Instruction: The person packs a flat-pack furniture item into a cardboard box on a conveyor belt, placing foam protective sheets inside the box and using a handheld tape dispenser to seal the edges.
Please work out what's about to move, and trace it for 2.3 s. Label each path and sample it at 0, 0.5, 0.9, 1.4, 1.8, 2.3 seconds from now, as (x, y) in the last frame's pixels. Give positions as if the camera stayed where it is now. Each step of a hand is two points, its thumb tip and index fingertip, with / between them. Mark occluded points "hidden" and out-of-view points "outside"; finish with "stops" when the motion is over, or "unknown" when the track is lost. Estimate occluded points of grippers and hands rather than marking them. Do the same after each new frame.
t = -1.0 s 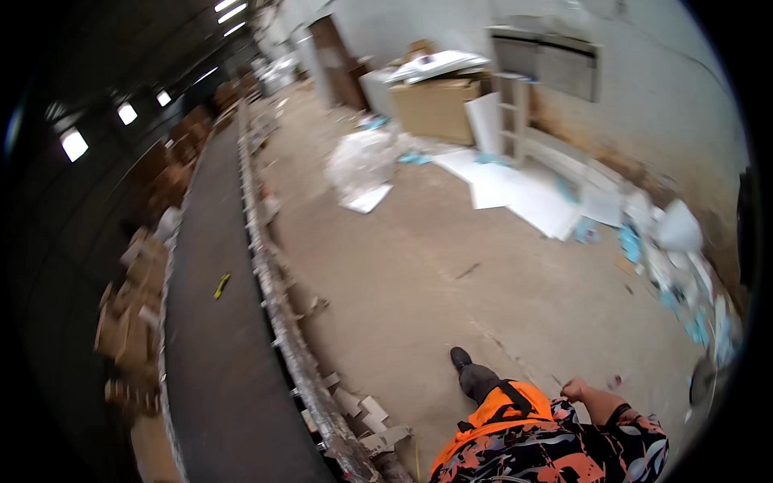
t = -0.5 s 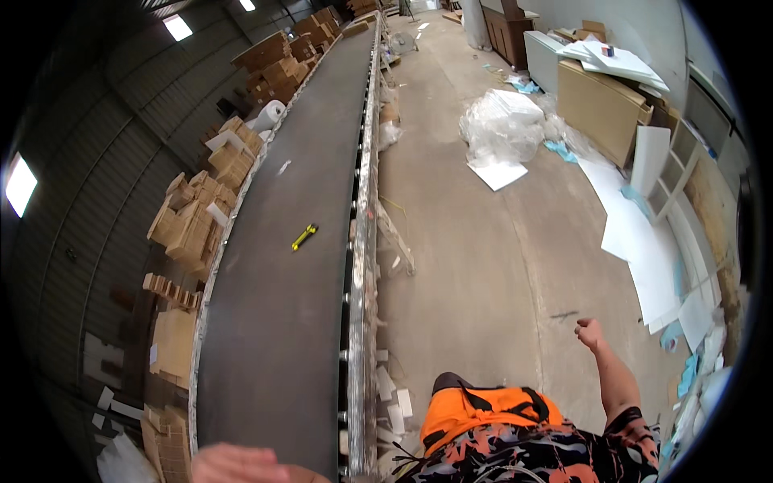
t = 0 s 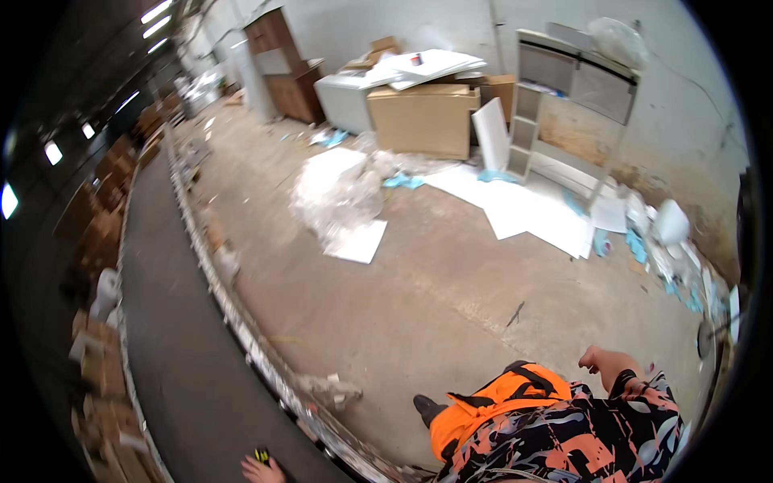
yellow and black utility knife: (262, 459) (328, 333) (397, 202) (449, 102) (516, 28) hidden
left hand: (275, 460)/(249, 457) (241, 422)/(230, 426) (289, 254)/(278, 252) (448, 107)/(450, 95) (521, 39)/(526, 36) (542, 47)/(545, 42)
right hand: (580, 365)/(585, 365) (515, 345)/(518, 338) (513, 316)/(515, 318) (544, 311)/(544, 313) (498, 302)/(493, 303) (487, 258)/(484, 270)

